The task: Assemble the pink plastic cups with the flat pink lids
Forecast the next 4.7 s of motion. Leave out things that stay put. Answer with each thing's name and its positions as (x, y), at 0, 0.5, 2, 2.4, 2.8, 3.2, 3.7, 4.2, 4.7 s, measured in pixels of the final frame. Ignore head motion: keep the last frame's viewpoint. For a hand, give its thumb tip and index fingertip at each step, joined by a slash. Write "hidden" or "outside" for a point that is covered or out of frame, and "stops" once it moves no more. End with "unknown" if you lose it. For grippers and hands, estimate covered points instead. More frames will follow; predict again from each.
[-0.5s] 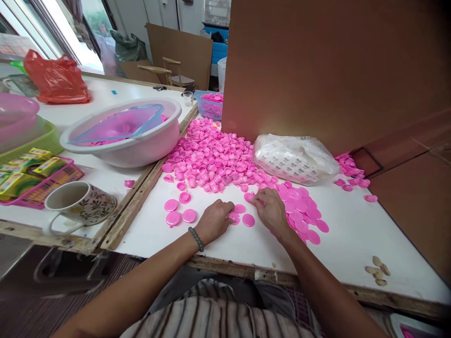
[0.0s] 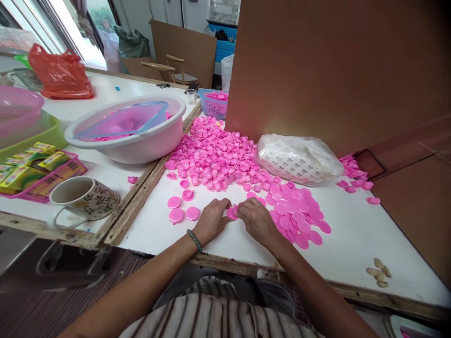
flat pink lid: (230, 213) (228, 212) (235, 217) (233, 219) (234, 218) (234, 217) (237, 221) (197, 207) (195, 208)
small pink plastic cup: (237, 210) (229, 214) (234, 219) (233, 221) (233, 220) (233, 219) (237, 223) (197, 209) (195, 210)
small pink plastic cup: hidden hidden hidden hidden hidden hidden hidden (246, 194) (255, 197)
left hand: (233, 218)/(232, 209) (229, 219)/(230, 203) (239, 212)/(228, 206) (237, 216)/(227, 209) (237, 214)/(228, 208) (234, 218)/(230, 210) (243, 225)/(239, 214) (207, 210)/(203, 205) (245, 209)/(246, 203)
right hand: (241, 211)/(240, 219) (235, 215)/(233, 221) (233, 219)/(231, 210) (231, 221)/(230, 218) (233, 220)/(230, 215) (235, 219)/(231, 220) (250, 192)/(247, 186) (247, 197)/(247, 195) (252, 199)/(249, 193)

